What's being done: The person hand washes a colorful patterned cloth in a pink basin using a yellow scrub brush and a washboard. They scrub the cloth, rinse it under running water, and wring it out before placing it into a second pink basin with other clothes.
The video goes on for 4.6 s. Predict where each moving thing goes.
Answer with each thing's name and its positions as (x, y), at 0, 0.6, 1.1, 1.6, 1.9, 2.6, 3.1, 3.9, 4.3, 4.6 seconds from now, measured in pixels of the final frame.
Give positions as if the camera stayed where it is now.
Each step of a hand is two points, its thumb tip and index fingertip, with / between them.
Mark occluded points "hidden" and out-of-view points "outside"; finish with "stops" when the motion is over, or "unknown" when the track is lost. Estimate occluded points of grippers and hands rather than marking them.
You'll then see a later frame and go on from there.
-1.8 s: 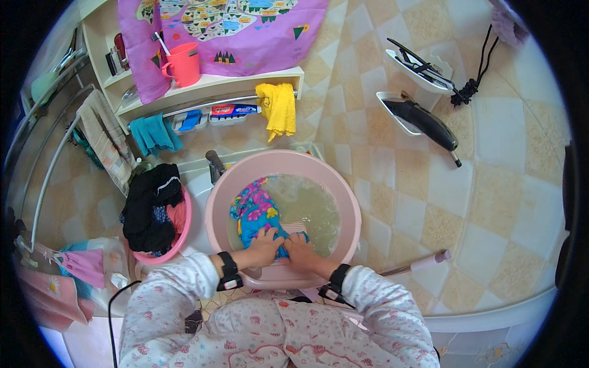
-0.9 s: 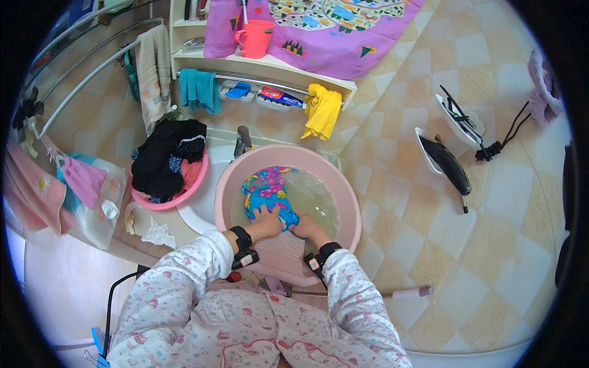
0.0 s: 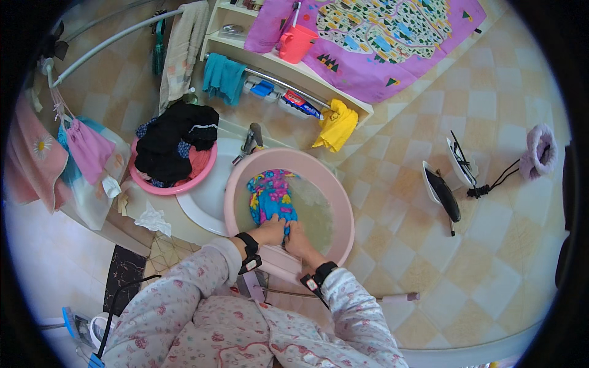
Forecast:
colorful floral cloth: (271, 199) (274, 201) (274, 200) (274, 203) (274, 204) (274, 199) (275, 203) (277, 210) (282, 213) (278, 212)
left hand: (278, 236)/(282, 223) (275, 234)/(282, 225) (273, 235)/(282, 225) (290, 235)/(285, 221) (281, 243)/(280, 233) (284, 222)/(279, 219) (283, 224)/(277, 212) (284, 221)/(263, 208) (280, 233)/(288, 222) (281, 236)/(286, 226)
right hand: (287, 235)/(287, 225) (293, 236)/(294, 220) (290, 234)/(291, 221) (293, 237)/(292, 220) (293, 246)/(287, 233) (286, 223)/(285, 210) (294, 234)/(291, 221) (284, 244)/(277, 236) (287, 209)/(291, 200) (279, 216)/(283, 202)

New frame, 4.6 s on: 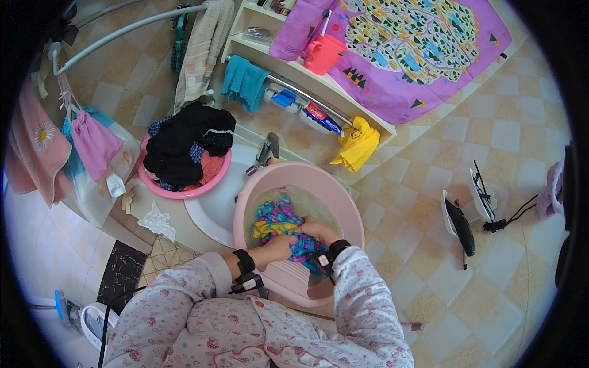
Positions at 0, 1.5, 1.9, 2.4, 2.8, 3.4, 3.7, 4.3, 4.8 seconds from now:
colorful floral cloth: (288, 228) (308, 241) (311, 246) (313, 248) (311, 248) (311, 246) (313, 247) (306, 252) (308, 245)
left hand: (288, 253)/(295, 243) (313, 220)/(315, 218) (316, 232)/(321, 228) (324, 244)/(321, 234) (325, 245)/(321, 232) (311, 238)/(319, 230) (320, 244)/(325, 238) (315, 241)/(311, 230) (312, 242)/(317, 232)
right hand: (289, 233)/(294, 218) (314, 237)/(322, 229) (318, 224)/(318, 211) (313, 220)/(316, 216) (311, 219)/(314, 214) (310, 240)/(325, 201) (306, 226)/(310, 209) (305, 215)/(305, 210) (309, 224)/(313, 196)

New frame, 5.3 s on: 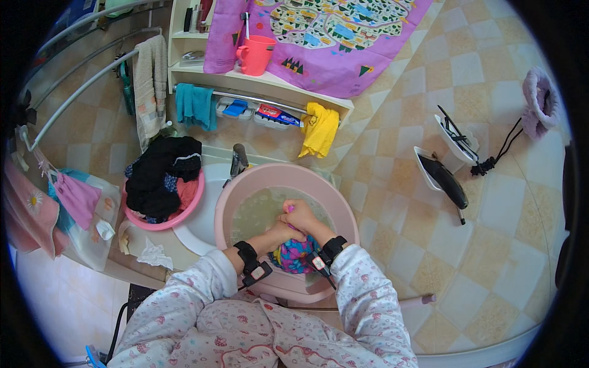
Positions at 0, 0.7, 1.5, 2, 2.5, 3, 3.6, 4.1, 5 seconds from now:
colorful floral cloth: (294, 248) (282, 225) (280, 223) (278, 219) (281, 221) (286, 210) (287, 217) (280, 215) (278, 211)
left hand: (304, 238)/(304, 231) (284, 212)/(281, 210) (290, 217)/(291, 207) (279, 207)/(276, 206) (286, 214)/(286, 204) (293, 214)/(291, 201) (289, 201)/(287, 202) (286, 204)/(288, 202) (283, 208)/(278, 201)
right hand: (280, 218)/(287, 215) (271, 249)/(294, 214) (275, 237)/(273, 216) (275, 226)/(285, 211) (278, 230)/(282, 226) (276, 230)/(278, 210) (280, 228)/(305, 210) (276, 235)/(275, 222) (275, 226)/(279, 221)

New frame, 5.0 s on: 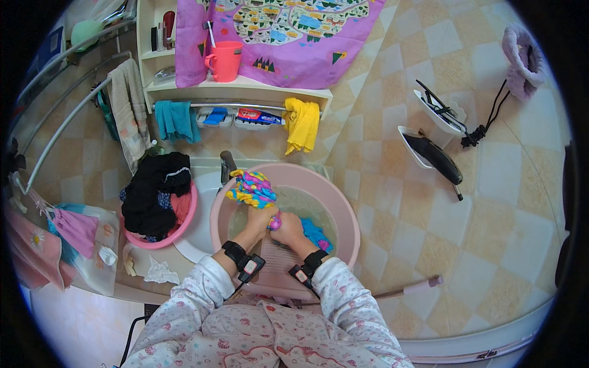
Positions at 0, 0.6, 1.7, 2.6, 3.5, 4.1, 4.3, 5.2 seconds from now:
colorful floral cloth: (271, 212) (276, 204) (263, 211) (269, 224) (270, 216) (265, 221) (264, 223) (276, 227)
left hand: (276, 209)/(270, 202) (286, 207)/(288, 198) (274, 215)/(278, 210) (273, 219)/(278, 214) (282, 242)/(283, 233) (271, 226)/(283, 220) (273, 223)/(282, 217) (287, 248)/(291, 237)
right hand: (271, 227)/(275, 221) (275, 225)/(275, 212) (280, 236)/(277, 228) (303, 227)/(303, 218) (275, 226)/(281, 227) (275, 227)/(278, 218) (289, 210)/(278, 213) (288, 216)/(296, 213)

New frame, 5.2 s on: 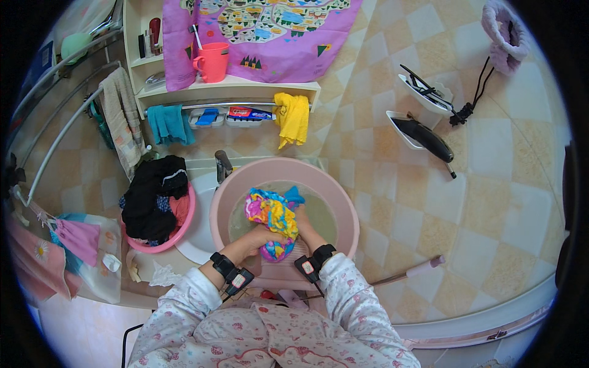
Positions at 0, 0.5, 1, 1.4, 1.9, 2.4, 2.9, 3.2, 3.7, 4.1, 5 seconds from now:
colorful floral cloth: (275, 221) (263, 213) (269, 220) (273, 221) (278, 224) (275, 222) (270, 220) (267, 222) (269, 228) (267, 235) (274, 238)
left hand: (287, 239)/(290, 228) (260, 205)/(274, 204) (265, 215)/(277, 214) (284, 235)/(288, 226) (291, 242)/(289, 230) (278, 226)/(287, 222) (262, 217)/(272, 210) (268, 219)/(278, 216) (274, 232)/(280, 229) (270, 237)/(279, 234) (281, 248)/(280, 239)
right hand: (286, 209)/(294, 206) (295, 211)/(282, 214) (286, 208)/(279, 207) (283, 217)/(292, 215) (279, 222)/(286, 214) (287, 225)/(281, 221) (282, 231)/(288, 203) (278, 230)/(278, 219) (280, 247)/(274, 231) (297, 248)/(292, 232) (289, 250)/(283, 237)

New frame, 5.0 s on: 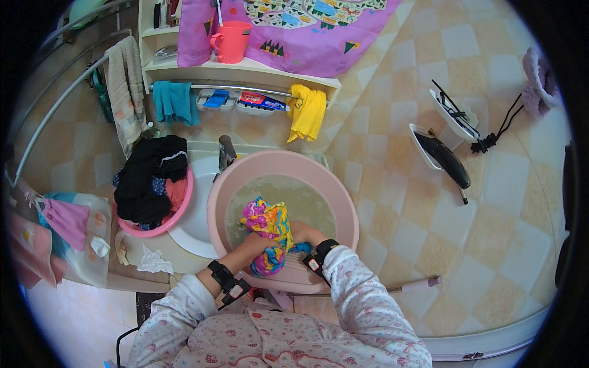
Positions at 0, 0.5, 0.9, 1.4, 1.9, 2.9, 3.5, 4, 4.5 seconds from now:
colorful floral cloth: (271, 234) (274, 235) (288, 240) (287, 235) (275, 225) (280, 231) (278, 229) (280, 232) (288, 229)
left hand: (279, 247)/(278, 236) (280, 254)/(281, 240) (287, 257)/(281, 235) (291, 245)/(281, 225) (274, 231)/(279, 229) (283, 243)/(289, 235) (269, 228)/(286, 233) (285, 247)/(286, 233) (277, 244)/(274, 235)
right hand: (285, 247)/(279, 233) (288, 263)/(289, 233) (283, 257)/(281, 237) (288, 255)/(281, 239) (303, 229)/(306, 210) (298, 214)/(294, 208) (308, 218)/(306, 190) (293, 213)/(296, 208) (306, 220)/(304, 205)

